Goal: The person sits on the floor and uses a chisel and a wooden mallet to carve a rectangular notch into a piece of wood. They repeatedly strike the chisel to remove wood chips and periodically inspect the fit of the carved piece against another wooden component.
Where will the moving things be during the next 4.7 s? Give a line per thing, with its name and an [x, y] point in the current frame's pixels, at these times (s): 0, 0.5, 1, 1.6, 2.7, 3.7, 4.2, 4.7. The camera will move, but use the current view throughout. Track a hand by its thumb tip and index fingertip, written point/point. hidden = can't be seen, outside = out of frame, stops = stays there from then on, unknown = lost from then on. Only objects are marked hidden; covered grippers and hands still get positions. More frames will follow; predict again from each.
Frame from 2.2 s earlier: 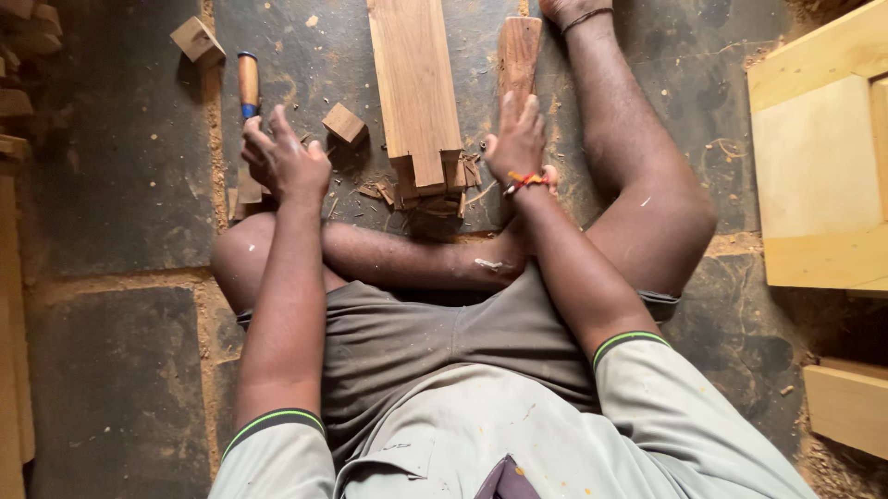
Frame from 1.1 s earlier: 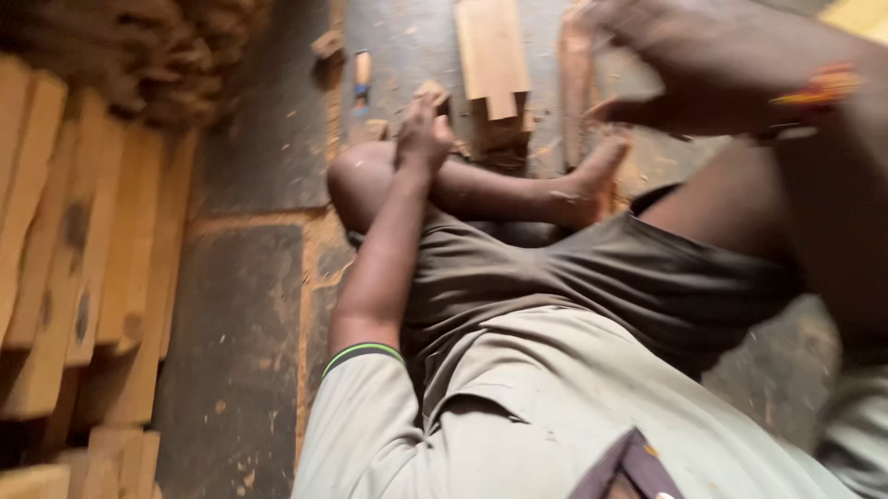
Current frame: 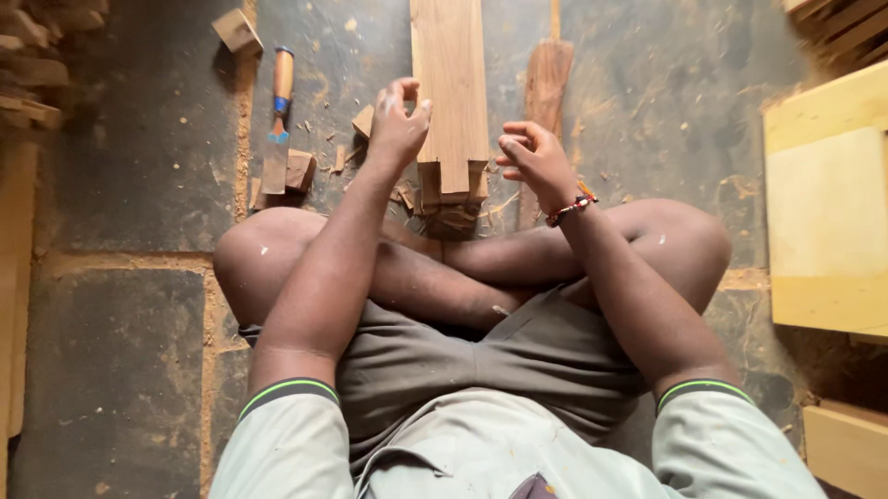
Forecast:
wooden plank with tenons at both ends: [448, 67] [451, 68] [480, 65] [540, 158] [577, 156] [574, 175] [561, 165] [559, 173]
wooden plank with marked lines and saw cuts: [436, 186] [436, 186] [436, 186] [436, 186] [469, 49] [435, 22] [395, 22] [381, 33]
left hand: [433, 96]/[417, 74] [430, 86]/[403, 63] [466, 125]/[436, 94] [526, 194]/[508, 185] [486, 136]/[448, 102] [425, 144]/[403, 39] [385, 152]/[379, 57] [398, 134]/[380, 68]
right hand: [505, 121]/[505, 113] [465, 97]/[485, 69] [502, 128]/[495, 115] [536, 227]/[558, 194] [580, 232]/[549, 210] [577, 237]/[546, 218] [573, 236]/[540, 222] [564, 235]/[539, 212]

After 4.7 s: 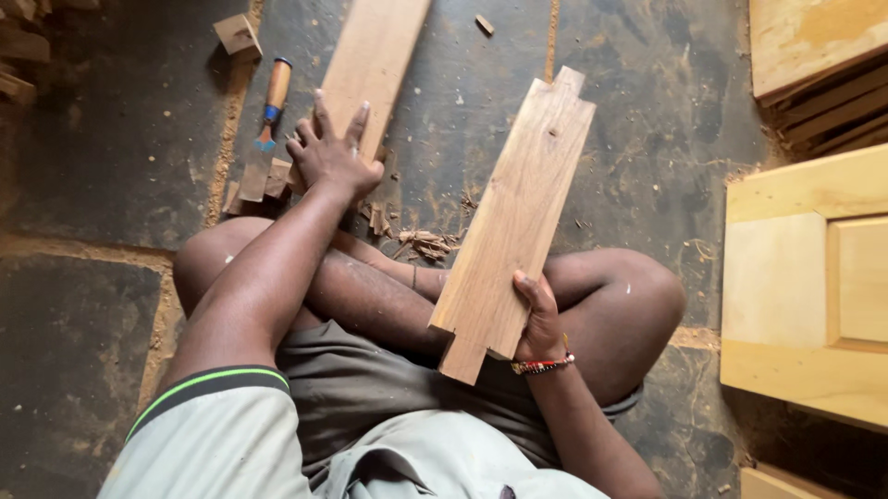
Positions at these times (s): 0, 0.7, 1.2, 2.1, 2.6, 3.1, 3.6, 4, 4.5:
wooden plank with tenons at both ends: [519, 215] [497, 214] [500, 211] [527, 213] [476, 150] [469, 64] [451, 79] [447, 92] [445, 95]
wooden plank with marked lines and saw cuts: [370, 72] [323, 85] [296, 79] [318, 60] stops
left hand: [374, 165]/[364, 103] [384, 155]/[340, 91] [346, 149]/[292, 79] [480, 246]/[492, 255] [429, 182]/[456, 191] [427, 103]/[421, 83] [421, 134]/[401, 96] [417, 153]/[402, 112] [421, 186]/[410, 183]
right hand: [519, 272]/[498, 250] [509, 271]/[494, 254] [510, 266]/[492, 246] [526, 256]/[506, 242] [495, 175]/[470, 176] [484, 100]/[489, 73] [466, 116]/[468, 96] [464, 130]/[473, 106] [461, 138]/[474, 114]

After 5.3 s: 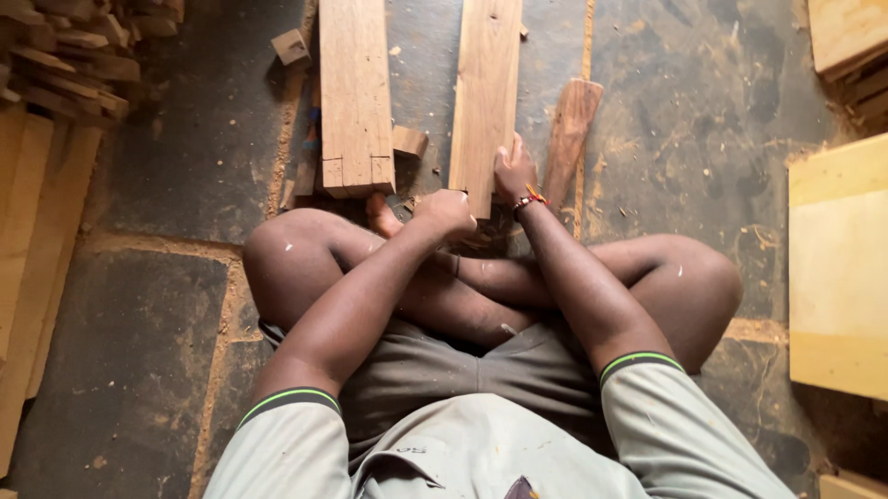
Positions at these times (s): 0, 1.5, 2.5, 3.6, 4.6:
wooden plank with tenons at both ends: [486, 90] [464, 212] stops
wooden plank with marked lines and saw cuts: [355, 76] [367, 28] [490, 64] [498, 111] [487, 113]
left hand: [465, 221]/[459, 215] [367, 93]/[377, 103] [461, 128]/[464, 128] [476, 123]/[450, 124] [458, 124]/[447, 132]
right hand: [509, 147]/[516, 129] [415, 116]/[414, 120] [518, 176]/[506, 177] [522, 151]/[510, 141] [505, 168]/[511, 155]

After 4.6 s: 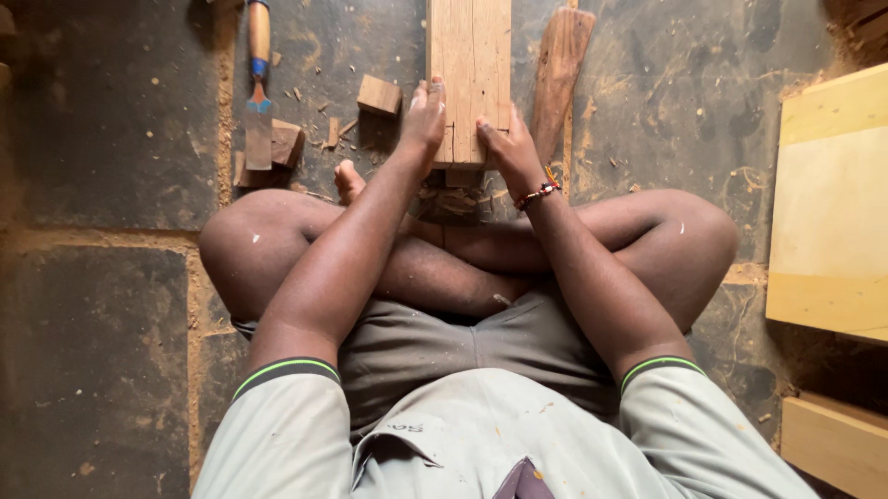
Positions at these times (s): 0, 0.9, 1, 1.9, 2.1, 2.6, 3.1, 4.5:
chisel with wooden handle and blue collar: [258, 86] [234, 75] [232, 81] [501, 107] [538, 103] [519, 88] [503, 79] [495, 107]
wooden club mallet: [555, 90] [550, 112] [544, 116] [593, 46] [663, 52] [669, 62] [725, 99] [615, 77]
left hand: [435, 73]/[421, 79] [261, 96]/[235, 79] [257, 95]/[231, 79] [514, 37]/[495, 47] [564, 66]/[538, 58] [572, 74]/[549, 67] [575, 71]/[547, 79] [547, 83]/[530, 68]
right hand: [495, 124]/[500, 105] [527, 167]/[570, 152] [526, 168]/[565, 157] [577, 109]/[589, 99] [606, 95]/[627, 77] [628, 83]/[644, 86] [649, 101]/[678, 91] [674, 117]/[701, 109]

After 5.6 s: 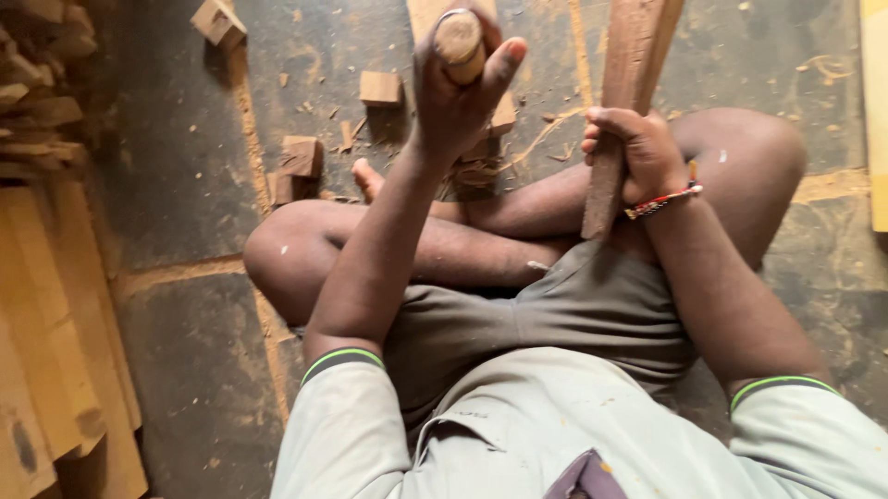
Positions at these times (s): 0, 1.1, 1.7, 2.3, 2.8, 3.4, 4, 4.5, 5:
chisel with wooden handle and blue collar: [462, 67] [474, 48] [487, 40] [469, 36] [448, 31] [432, 31] [412, 47] [440, 43] [447, 41]
wooden club mallet: [627, 83] [682, 50] outside [597, 18] [642, 55] [569, 94] [560, 86] outside outside
left hand: [516, 46]/[494, 51] [529, 31]/[503, 42] [532, 34]/[511, 41] [529, 47]/[519, 39] [480, 43]/outside [487, 20]/[461, 18] [459, 31]/[438, 48] [479, 31]/[463, 38] [486, 33]/[469, 31]
right hand: [606, 112]/[604, 117] [629, 71]/[635, 61] [679, 11]/outside [688, 32]/[696, 16] [599, 106]/[606, 102] [550, 136]/[556, 139] [538, 142]/[546, 139] [688, 36]/outside outside

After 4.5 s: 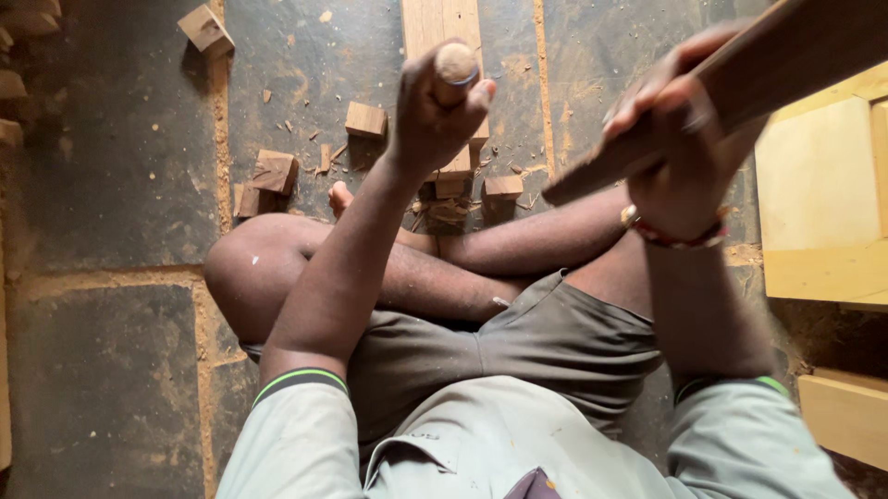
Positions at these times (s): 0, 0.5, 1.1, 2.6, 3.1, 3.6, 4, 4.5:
chisel with wooden handle and blue collar: [450, 86] [454, 86] [470, 91] [458, 76] [471, 82] [517, 62] [523, 76] [520, 78]
wooden club mallet: [749, 76] [701, 29] [733, 44] [565, 134] [568, 147] [571, 136] [580, 137] [573, 146]
left hand: [485, 82]/[471, 86] [488, 85]/[475, 82] [500, 86]/[489, 88] [505, 67]/[484, 77] [496, 83]/[473, 92] [561, 70]/[549, 52] [564, 86]/[550, 73] [561, 84]/[550, 54]
right hand: [663, 105]/[673, 71] [621, 50]/outside [664, 42]/[689, 31] [559, 165]/[559, 169] stops

